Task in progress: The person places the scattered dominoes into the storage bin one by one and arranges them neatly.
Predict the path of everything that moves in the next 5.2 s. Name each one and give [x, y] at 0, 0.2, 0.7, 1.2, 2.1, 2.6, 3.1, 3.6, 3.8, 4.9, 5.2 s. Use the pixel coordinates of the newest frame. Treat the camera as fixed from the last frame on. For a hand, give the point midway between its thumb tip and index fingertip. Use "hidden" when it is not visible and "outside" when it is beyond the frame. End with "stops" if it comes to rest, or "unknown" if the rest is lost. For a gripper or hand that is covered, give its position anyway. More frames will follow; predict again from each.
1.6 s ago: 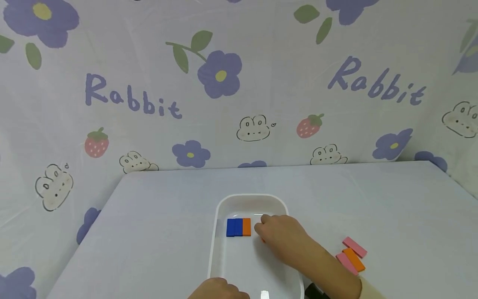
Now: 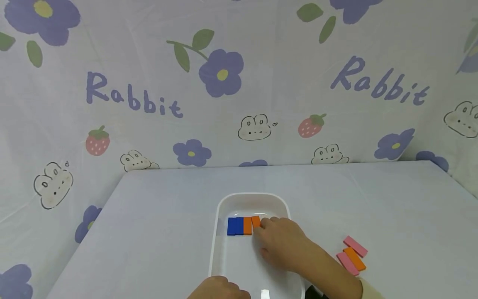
orange domino: [355, 259] [355, 259] [355, 259] [355, 259] [355, 259] [357, 259] [355, 256] [321, 237] [319, 242] [321, 239] [317, 237]
right hand: [263, 233] [263, 234] [262, 236] [272, 226] [332, 232] [335, 235] [336, 232] [313, 222] [308, 224] [315, 232] [311, 230]

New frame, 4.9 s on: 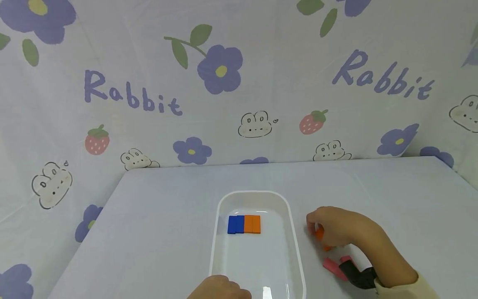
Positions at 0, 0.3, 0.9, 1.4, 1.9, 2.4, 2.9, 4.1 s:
orange domino: [323, 238] [319, 236] [315, 228] [304, 213] [291, 215] [289, 216] [278, 220] [270, 225]
right hand: [317, 230] [313, 229] [309, 223] [304, 211] [293, 214] [289, 215] [280, 219] [271, 219]

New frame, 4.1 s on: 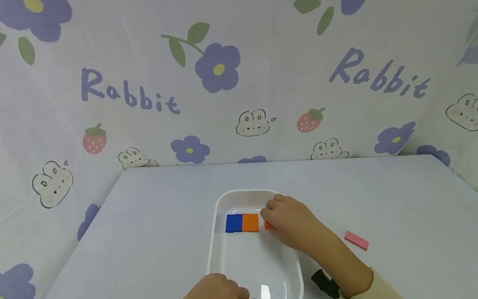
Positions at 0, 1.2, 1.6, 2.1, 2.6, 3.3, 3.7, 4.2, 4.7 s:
pink domino: [332, 265] [332, 265] [332, 265] [332, 265] [332, 265] [332, 265] [332, 265] [334, 266] [327, 256]
right hand: [269, 217] [265, 223] [263, 222] [263, 223] [267, 228] [268, 228] [297, 223] [324, 245] [313, 238]

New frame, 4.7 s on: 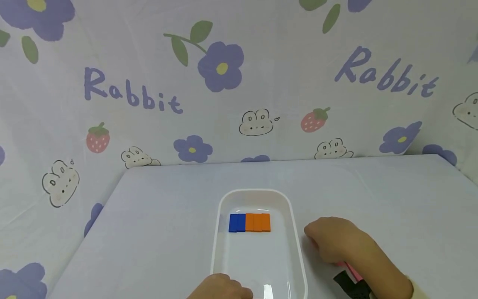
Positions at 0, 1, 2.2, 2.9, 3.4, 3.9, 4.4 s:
pink domino: [331, 258] [318, 239] [308, 234] [314, 216] [293, 213] [287, 217] [270, 238]
right hand: [317, 240] [319, 232] [307, 233] [312, 216] [293, 214] [287, 218] [273, 236]

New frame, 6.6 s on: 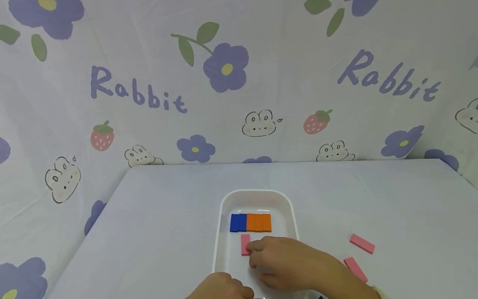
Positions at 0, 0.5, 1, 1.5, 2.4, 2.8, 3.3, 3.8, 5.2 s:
pink domino: [246, 244] [240, 243] [233, 242] stops
pink domino: [356, 269] [356, 269] [356, 269] [356, 269] [356, 269] [356, 269] [356, 269] [356, 269] [329, 252]
right hand: [260, 262] [256, 265] [250, 263] [249, 264] [249, 266] [258, 266] [295, 251] [321, 241] [316, 226]

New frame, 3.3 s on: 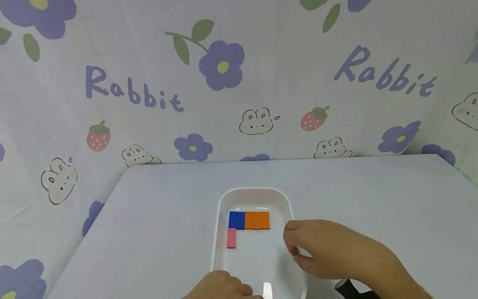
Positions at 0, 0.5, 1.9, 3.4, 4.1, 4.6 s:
pink domino: [353, 266] [353, 266] [327, 249] [311, 232] [308, 227] [310, 224]
right hand: [292, 248] [318, 238] [314, 223] [305, 227] [302, 224] [302, 223]

